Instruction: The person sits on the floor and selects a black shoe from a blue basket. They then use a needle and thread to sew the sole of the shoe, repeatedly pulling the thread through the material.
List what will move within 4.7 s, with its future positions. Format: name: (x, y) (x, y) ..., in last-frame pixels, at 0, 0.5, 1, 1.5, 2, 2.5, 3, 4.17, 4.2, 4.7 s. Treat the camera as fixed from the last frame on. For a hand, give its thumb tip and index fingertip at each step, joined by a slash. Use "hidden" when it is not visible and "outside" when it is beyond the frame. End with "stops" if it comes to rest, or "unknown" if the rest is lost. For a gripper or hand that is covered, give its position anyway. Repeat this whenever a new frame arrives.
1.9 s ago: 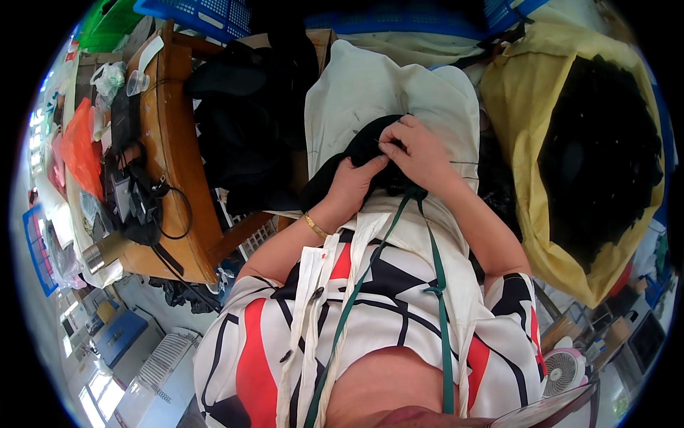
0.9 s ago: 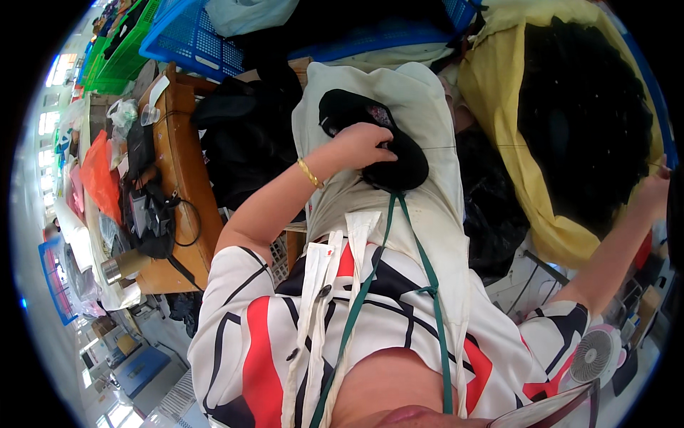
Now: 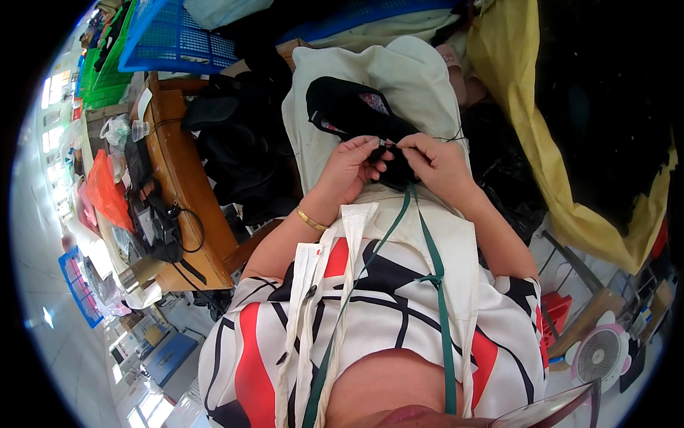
needle with black thread: (393, 143) (392, 145) (393, 145) (402, 149) (409, 120) (392, 117) (359, 124) (381, 151) stops
left hand: (373, 140)/(384, 142) (373, 140)/(385, 142) (377, 143)/(385, 140) (392, 149)/(395, 147) (398, 156)/(401, 154) (371, 148)/(372, 145) (378, 155)/(378, 149) (370, 174)/(373, 163) stops
right hand: (410, 152)/(404, 146) (408, 152)/(404, 148) (408, 153)/(403, 148) (407, 153)/(408, 153) (416, 141)/(400, 125) (391, 135)/(390, 123) (375, 120)/(375, 121) (397, 152)/(391, 148) stops

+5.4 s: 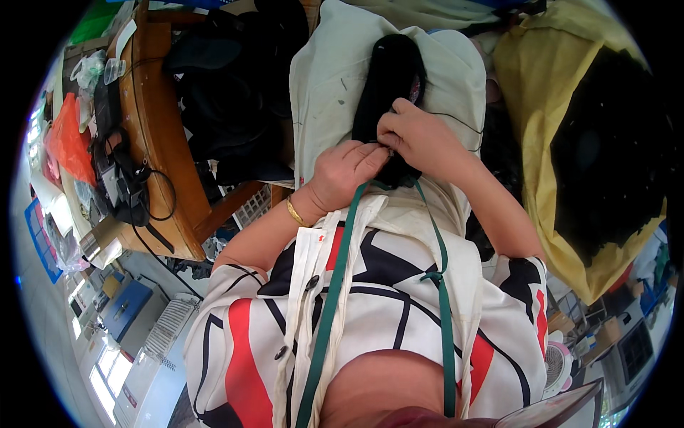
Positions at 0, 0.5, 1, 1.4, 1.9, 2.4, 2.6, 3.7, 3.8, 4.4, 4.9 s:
needle with black thread: (378, 142) (641, 85) (403, 142) (398, 151) (394, 153) (383, 142) (386, 138) (451, 100) (395, 123) (397, 95) (450, 90)
left hand: (379, 164)/(386, 150) (387, 156)/(391, 148) (385, 156)/(384, 144) (384, 156)/(383, 145) (384, 158)/(383, 148) (380, 160)/(385, 150) (378, 163)/(388, 154) (380, 158)/(387, 147) (380, 158)/(387, 146) (383, 151)/(378, 142) (353, 141)/(341, 133)

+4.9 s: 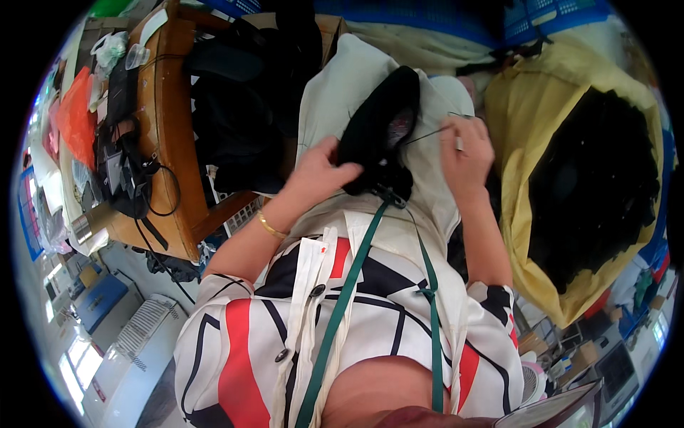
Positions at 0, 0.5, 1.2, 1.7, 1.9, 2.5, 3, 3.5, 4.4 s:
black cloth shoe: (378, 131) (347, 135) (349, 132) (350, 133) (350, 132) (349, 133) (356, 135) (356, 134) (350, 132)
needle with black thread: (442, 129) (493, 162) (354, 99) (362, 94) (377, 117) (347, 114) (377, 124) (463, 157) (350, 111)
left hand: (353, 166)/(342, 157) (345, 78)/(348, 70) (339, 112)/(327, 113) (344, 119)/(336, 110) (338, 107)/(335, 95) (343, 115)/(340, 96) (347, 110)/(341, 98) (367, 97)/(340, 88) (338, 99)/(335, 104)
right hand: (443, 125)/(445, 124) (497, 161)/(500, 164) (352, 109)/(354, 96) (358, 114)/(363, 105) (364, 128)/(379, 126) (376, 87)/(368, 106) (397, 126)/(395, 139) (467, 159)/(464, 150) (359, 122)/(358, 119)

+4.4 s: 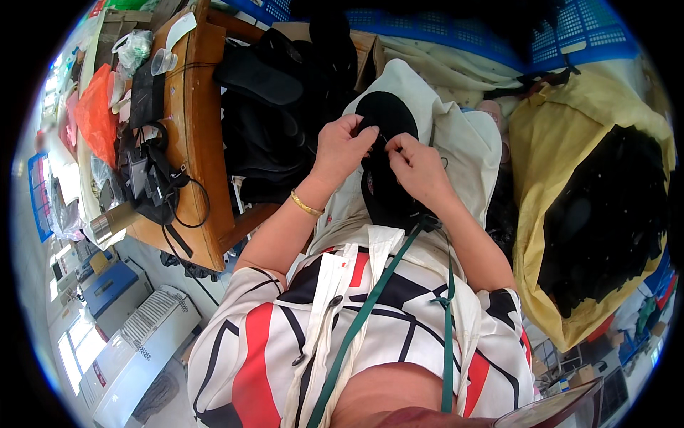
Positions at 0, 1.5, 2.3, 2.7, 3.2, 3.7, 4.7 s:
black cloth shoe: (385, 163) (388, 163) (393, 164) (395, 167) (392, 166) (395, 155) (417, 198)
needle with black thread: (386, 142) (387, 128) (614, 221) (422, 142) (409, 128) (427, 140) (505, 248)
left hand: (375, 129)/(372, 133) (377, 129)/(380, 134) (377, 130)/(378, 131) (375, 142)/(385, 126) (381, 144)/(382, 122) (407, 118)/(419, 108) (428, 191)/(421, 193)
right hand: (395, 154)/(393, 151) (393, 131)/(398, 128) (621, 214)/(621, 209) (433, 143)/(430, 133) (428, 97)/(420, 117) (445, 148)/(429, 167) (507, 245)/(511, 238)

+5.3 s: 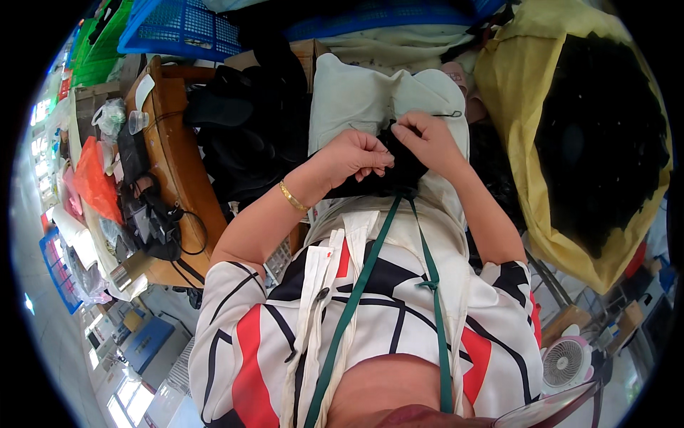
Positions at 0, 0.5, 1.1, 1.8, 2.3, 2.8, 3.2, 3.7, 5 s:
black cloth shoe: (387, 173) (390, 162) (393, 162) (386, 156) (391, 157) (383, 164) (383, 165) (386, 156) (382, 163)
needle with black thread: (393, 125) (441, 162) (472, 188) (554, 282) (453, 166) (395, 132) (383, 128) (515, 103) (483, 127)
left hand: (390, 157)/(387, 162) (391, 138)/(393, 145) (391, 145)/(391, 150) (380, 130)/(382, 134) (386, 135)/(386, 141) (385, 132)/(383, 135) (386, 132)/(388, 136) (382, 134)/(379, 135) (390, 132)/(382, 135)
right hand: (396, 136)/(398, 132) (444, 163)/(439, 160) (475, 203)/(471, 187) (561, 281)/(560, 272) (459, 165)/(457, 165) (405, 131)/(406, 128) (388, 129)/(388, 126) (534, 103)/(536, 103) (496, 138)/(497, 124)

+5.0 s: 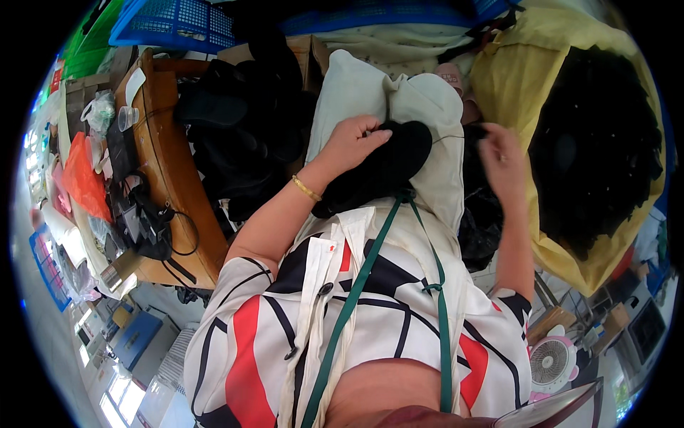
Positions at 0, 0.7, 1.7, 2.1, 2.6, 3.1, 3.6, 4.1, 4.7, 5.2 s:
black cloth shoe: (376, 167) (379, 181) (388, 176) (388, 175) (385, 173) (375, 170) (374, 168) (377, 168) (373, 170) (371, 173)
needle with black thread: (478, 134) (395, 164) (581, 177) (596, 181) (659, 188) (457, 124) (439, 118) stops
small black thread snips: (404, 194) (404, 194) (404, 194) (404, 194) (404, 194) (404, 194) (398, 198) (401, 170) (393, 144) (393, 144)
left hand: (386, 136)/(378, 139) (384, 154)/(383, 160) (388, 161)/(384, 163) (382, 163)/(381, 161) (389, 153)/(385, 154) (388, 138)/(384, 140) (387, 130)/(386, 134) (387, 132)/(386, 135) unknown
right hand: (491, 145)/(493, 133) (406, 173)/(405, 165) (595, 178)/(593, 183) (610, 185)/(605, 186) (666, 199)/(663, 202) (477, 141)/(469, 133) (395, 201)/(412, 193) (406, 184)/(416, 172) (399, 153)/(410, 150) (399, 152)/(411, 151)

